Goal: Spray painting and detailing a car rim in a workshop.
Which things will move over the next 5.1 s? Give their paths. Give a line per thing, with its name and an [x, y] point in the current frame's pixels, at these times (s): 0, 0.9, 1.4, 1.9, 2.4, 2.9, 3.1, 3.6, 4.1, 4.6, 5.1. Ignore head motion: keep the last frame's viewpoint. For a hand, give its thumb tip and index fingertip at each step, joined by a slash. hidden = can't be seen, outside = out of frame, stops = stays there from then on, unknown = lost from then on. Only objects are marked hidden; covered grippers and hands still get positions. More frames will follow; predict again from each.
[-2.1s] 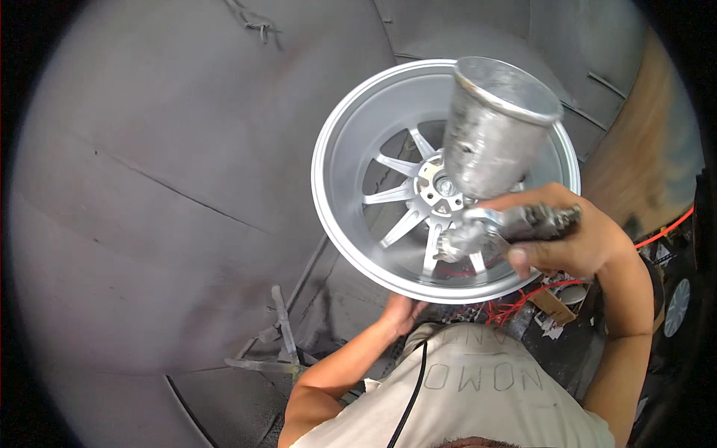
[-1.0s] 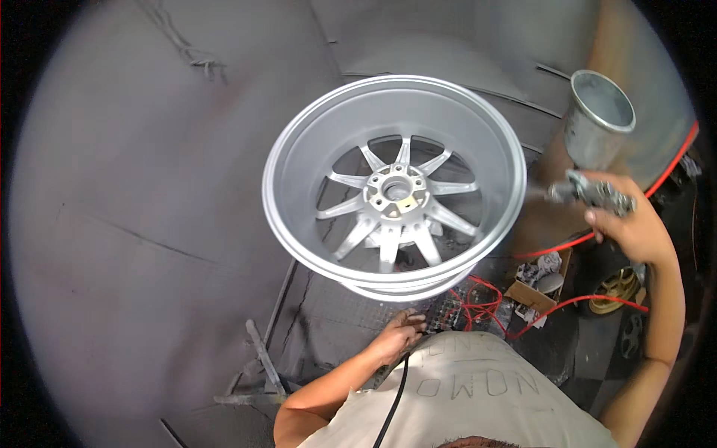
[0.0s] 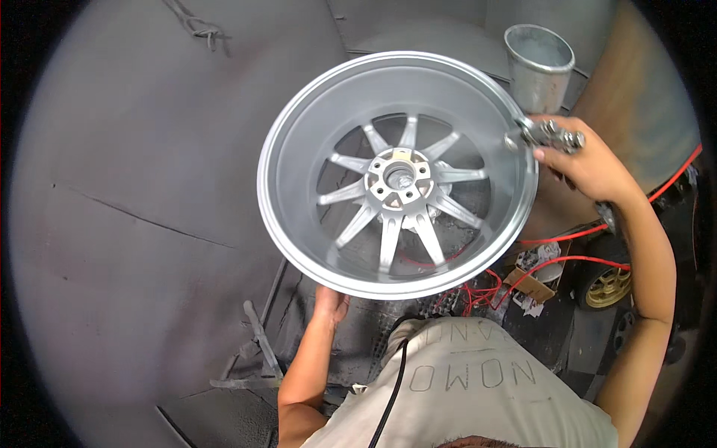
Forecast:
silver alloy car rim: [399, 177] [417, 172] [396, 153] [363, 163] [345, 160] [340, 160] [341, 157] [348, 161] [344, 188] stops
metal paint spray gun with cup: [541, 114] [558, 125] [464, 115] [492, 101] [388, 133] [468, 81] [439, 130] [573, 164] [463, 286] [365, 418] outside
red air hose: [555, 261] [571, 256] [523, 236] [534, 238] [398, 231] [435, 241] [420, 251] [488, 289] [458, 317] [445, 404] outside
left hand: [343, 270]/[355, 269] [400, 315]/[410, 300] [430, 303]/[438, 281] [374, 297]/[380, 282] [364, 284]/[371, 275] [364, 286]/[375, 280] [365, 285]/[376, 279] [373, 292]/[378, 283] [422, 383]/[416, 377] [474, 435]/[471, 436] [499, 439]/[498, 437]
right hand: [540, 157]/[528, 132] [556, 169]/[543, 141] [468, 171]/[450, 151] [498, 148]/[488, 127] [384, 190]/[385, 159] [445, 149]/[457, 106] [452, 209]/[451, 159] [546, 195]/[556, 165] [474, 309]/[462, 294] [394, 429]/[378, 422] outside

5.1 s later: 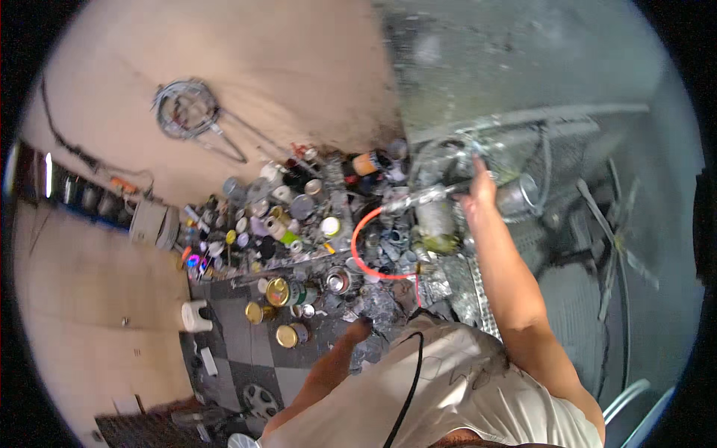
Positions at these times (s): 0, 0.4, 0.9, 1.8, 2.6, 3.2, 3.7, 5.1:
silver alloy car rim: [641, 417] [641, 417] [641, 417] [641, 417] outside outside hidden hidden
metal paint spray gun with cup: [493, 193] [476, 171] [467, 146] hidden hidden hidden hidden hidden
red air hose: [356, 246] [364, 242] [554, 438] stops
left hand: [373, 326]/[373, 322] [386, 341]/[385, 337] [364, 306]/[363, 304] [545, 307]/[553, 302] unknown
right hand: [474, 155]/[472, 163] [444, 153]/[451, 155] [472, 293]/[477, 277] [525, 378]/[521, 372] [624, 398]/[634, 387] [616, 416]/[630, 423] [619, 414]/[634, 421] [593, 387]/[610, 387]

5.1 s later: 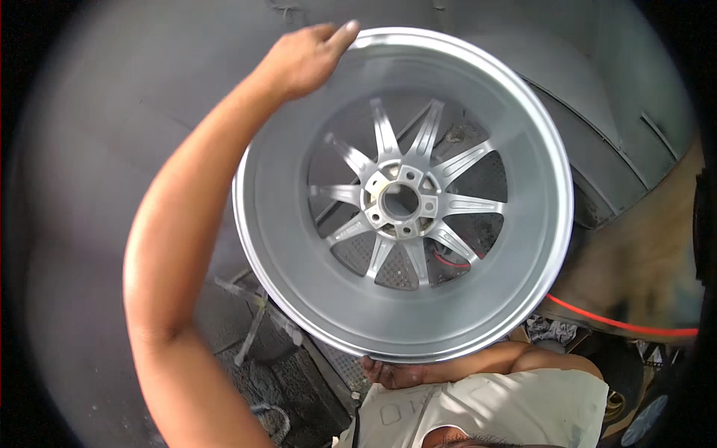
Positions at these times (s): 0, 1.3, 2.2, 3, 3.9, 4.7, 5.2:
silver alloy car rim: [401, 199] outside outside stops
left hand: [353, 27]/[330, 34] [373, 55]/[382, 62] [427, 80]/[429, 91] outside outside outside outside
right hand: [378, 341]/[366, 350] [465, 22]/[459, 28] [469, 84]/[473, 94] [482, 82]/[484, 86] outside outside outside

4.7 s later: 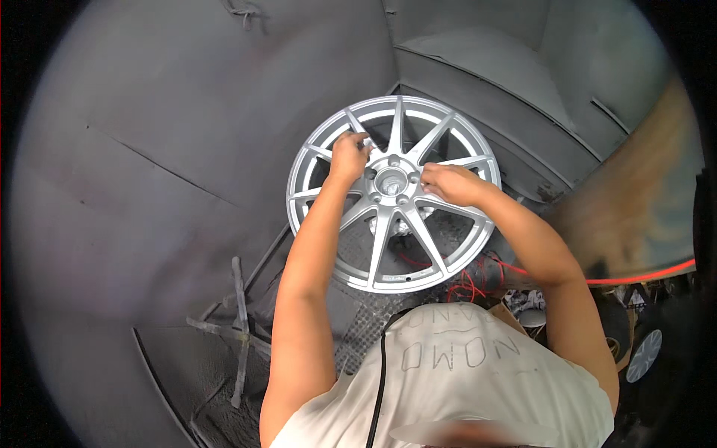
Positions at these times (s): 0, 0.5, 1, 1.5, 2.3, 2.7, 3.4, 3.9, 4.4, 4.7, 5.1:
dark brown rag: hidden hidden hidden hidden hidden [643, 275] [643, 275] [643, 275] [643, 275] [637, 272] [643, 356]
left hand: [371, 149]/[367, 139] [369, 155]/[367, 151] [355, 160]/[357, 154] [370, 179]/[376, 173] [387, 247]/[393, 246] [516, 440]/[524, 440] outside/[522, 444] [502, 390]/[501, 386] [482, 416]/[481, 410] [545, 435]/[539, 425] [615, 389]/[613, 378]
right hand: [428, 191]/[427, 184] [426, 161]/[426, 153] [430, 177]/[431, 177] [423, 188]/[429, 185] [510, 398]/[516, 394] [570, 412]/[574, 410] outside [571, 428]/[572, 423] [639, 325]/[636, 323] [641, 286]/[641, 284] [638, 393]/[639, 384]

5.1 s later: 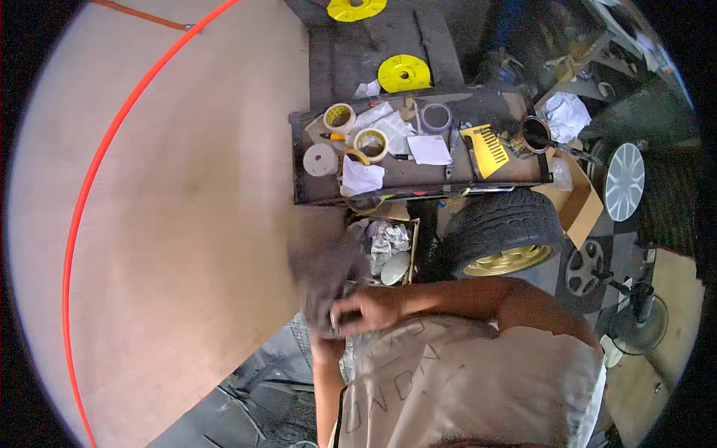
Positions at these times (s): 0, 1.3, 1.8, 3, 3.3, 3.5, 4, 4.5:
dark brown rag: [325, 274] [413, 139] hidden hidden hidden hidden hidden hidden
left hand: [319, 318]/[329, 301] [413, 363]/[412, 359] [480, 400]/[479, 398] [527, 369]/[528, 364] [538, 350]/[540, 345] [554, 348]/[553, 346] [528, 376]/[529, 372] [516, 394]/[519, 387]
right hand: [346, 327]/[337, 315] [419, 209]/[425, 188] [447, 327]/[435, 326] [409, 346]/[405, 343] [429, 381]/[424, 378] [443, 411]/[435, 407] [421, 443]/[421, 442] [422, 437]/[422, 437]

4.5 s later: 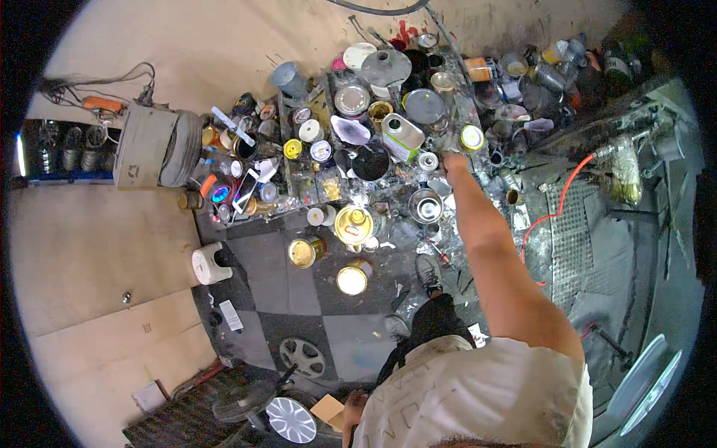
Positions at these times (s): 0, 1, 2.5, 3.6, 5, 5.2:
thin metal blade: [445, 155] [567, 215] hidden [643, 401] stops
left hand: [373, 399]/[368, 391] [375, 313]/[371, 304] [567, 404]/[556, 400] [654, 393]/[653, 396] [649, 388]/[645, 395] [650, 387]/[646, 394]
right hand: [441, 152]/[442, 156] [570, 212]/[557, 221] [576, 390]/[578, 387] [640, 406]/[640, 406] stops

